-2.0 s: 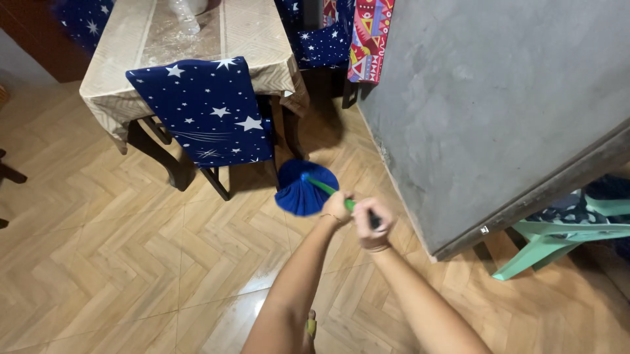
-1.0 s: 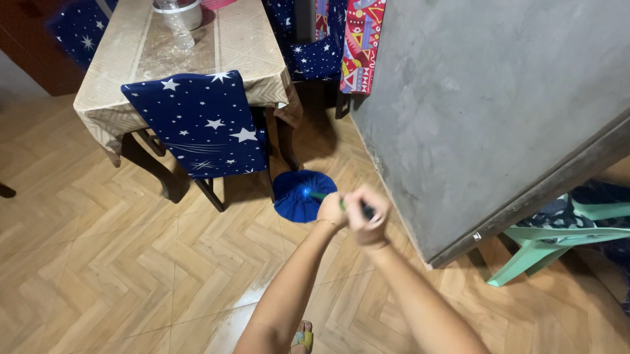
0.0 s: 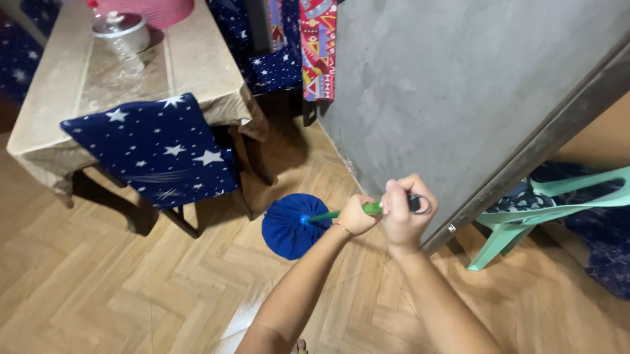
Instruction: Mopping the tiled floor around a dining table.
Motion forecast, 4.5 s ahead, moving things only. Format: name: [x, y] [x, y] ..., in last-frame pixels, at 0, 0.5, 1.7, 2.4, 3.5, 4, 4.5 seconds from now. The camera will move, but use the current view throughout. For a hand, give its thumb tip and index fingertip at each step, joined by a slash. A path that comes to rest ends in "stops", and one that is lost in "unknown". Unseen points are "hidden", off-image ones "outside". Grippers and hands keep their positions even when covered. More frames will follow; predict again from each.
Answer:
blue mop with green handle: [310, 218] [291, 170] [296, 125] [290, 108] [255, 57] [244, 61] [230, 50]
left hand: [381, 211]/[374, 215] [342, 188]/[336, 189] [337, 130]/[332, 134] [322, 115]/[319, 118] [298, 75]/[295, 73] [273, 88]/[272, 86] [258, 69]/[254, 68]
right hand: [391, 181]/[392, 198] [330, 170]/[332, 180] [320, 87]/[324, 96] [307, 71]/[311, 78] [296, 34]/[297, 38] [265, 54]/[264, 58] [245, 33]/[246, 37]

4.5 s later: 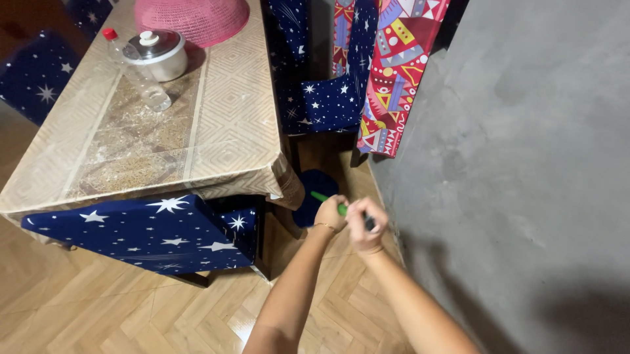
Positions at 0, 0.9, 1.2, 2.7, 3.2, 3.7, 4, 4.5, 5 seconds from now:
blue mop with green handle: [317, 196] [325, 165] [325, 148] [324, 118] [329, 164] [367, 223] [391, 221] [469, 335] outside
left hand: [353, 211]/[346, 206] [352, 194]/[350, 189] [359, 168]/[356, 164] [336, 139]/[337, 139] [378, 165]/[370, 166] [427, 221]/[418, 221] [405, 245]/[405, 243] [538, 343]/[512, 326] outside/[551, 346]
right hand: [355, 205]/[356, 213] [352, 186]/[355, 195] [356, 151]/[358, 161] [329, 125]/[335, 130] [365, 141]/[368, 152] [430, 209]/[428, 220] [414, 265]/[414, 270] outside outside

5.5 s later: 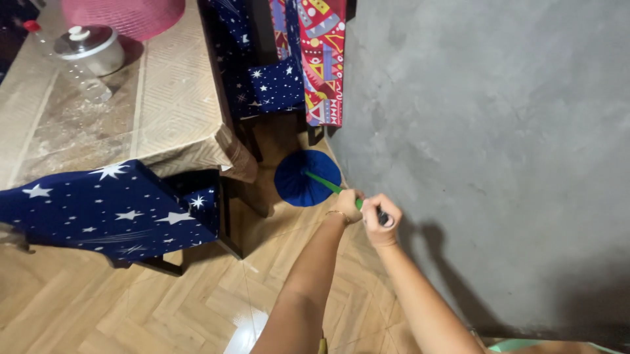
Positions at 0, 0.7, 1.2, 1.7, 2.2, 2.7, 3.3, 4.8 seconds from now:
blue mop with green handle: [312, 176] [281, 186] [281, 187] [268, 185] [264, 183] [268, 168] [272, 188] [288, 184]
left hand: [368, 205]/[363, 201] [337, 177]/[331, 169] [336, 154]/[335, 149] [315, 171]/[310, 169] [326, 162]/[322, 164] [310, 189]/[310, 186] [329, 173]/[324, 176] [338, 200]/[334, 198]
right hand: [370, 199]/[370, 208] [323, 155]/[328, 166] [317, 113]/[329, 128] [285, 155]/[293, 160] [305, 124]/[311, 139] [294, 176]/[298, 181] [310, 143]/[313, 156] [331, 194]/[335, 202]

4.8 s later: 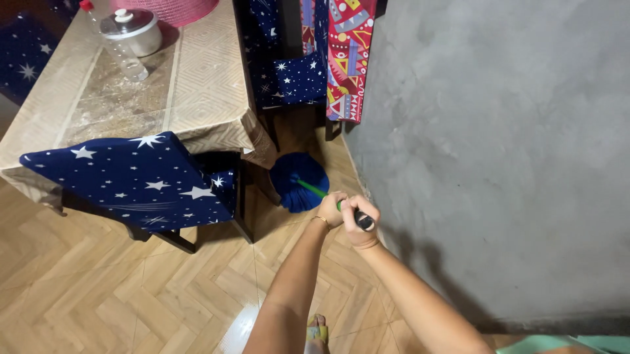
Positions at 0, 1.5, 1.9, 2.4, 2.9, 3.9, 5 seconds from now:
blue mop with green handle: [303, 184] [329, 242] [357, 342] [314, 294] [292, 292] [355, 333] outside
left hand: [353, 205]/[349, 203] [377, 248]/[371, 243] [445, 304]/[432, 296] [385, 304]/[379, 296] [353, 306]/[346, 298] [422, 326]/[415, 320] [537, 343]/[518, 333]
right hand: [346, 200]/[350, 209] [379, 259]/[383, 266] [486, 333]/[491, 346] [405, 328]/[405, 337] [361, 334]/[361, 340] outside outside

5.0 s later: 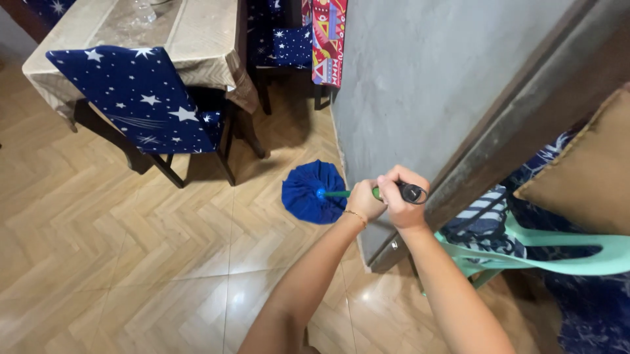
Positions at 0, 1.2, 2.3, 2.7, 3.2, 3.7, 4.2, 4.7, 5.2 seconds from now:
blue mop with green handle: [327, 194] [272, 121] [272, 113] [266, 126] [275, 124] [292, 203] [274, 261] [233, 215] [169, 262]
left hand: [391, 191]/[383, 191] [327, 136]/[322, 137] [315, 138]/[314, 137] [321, 131]/[316, 132] [302, 162]/[302, 162] [358, 210]/[355, 199] [352, 219]/[345, 207] [296, 227]/[294, 218] [258, 232]/[254, 230]
right hand: [380, 179]/[385, 192] [312, 100]/[311, 112] [294, 112]/[297, 121] [305, 89]/[305, 104] [277, 151]/[282, 157] [359, 202]/[360, 212] [355, 188]/[361, 202] [290, 225]/[292, 231] [243, 228]/[248, 239]

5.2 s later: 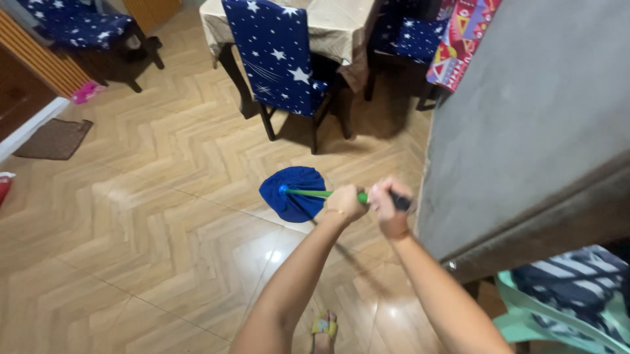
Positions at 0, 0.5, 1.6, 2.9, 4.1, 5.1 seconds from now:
blue mop with green handle: [294, 192] [273, 183] [204, 205] [106, 188] [84, 133] [72, 197]
left hand: [368, 201]/[364, 199] [337, 204]/[334, 200] [269, 225]/[266, 221] [174, 172]/[171, 171] [135, 116]/[134, 119] [131, 155]/[128, 160]
right hand: [376, 187]/[377, 199] [340, 202]/[340, 208] [252, 232]/[256, 237] [132, 160]/[139, 166] [102, 96]/[111, 101] [87, 136]/[96, 140]

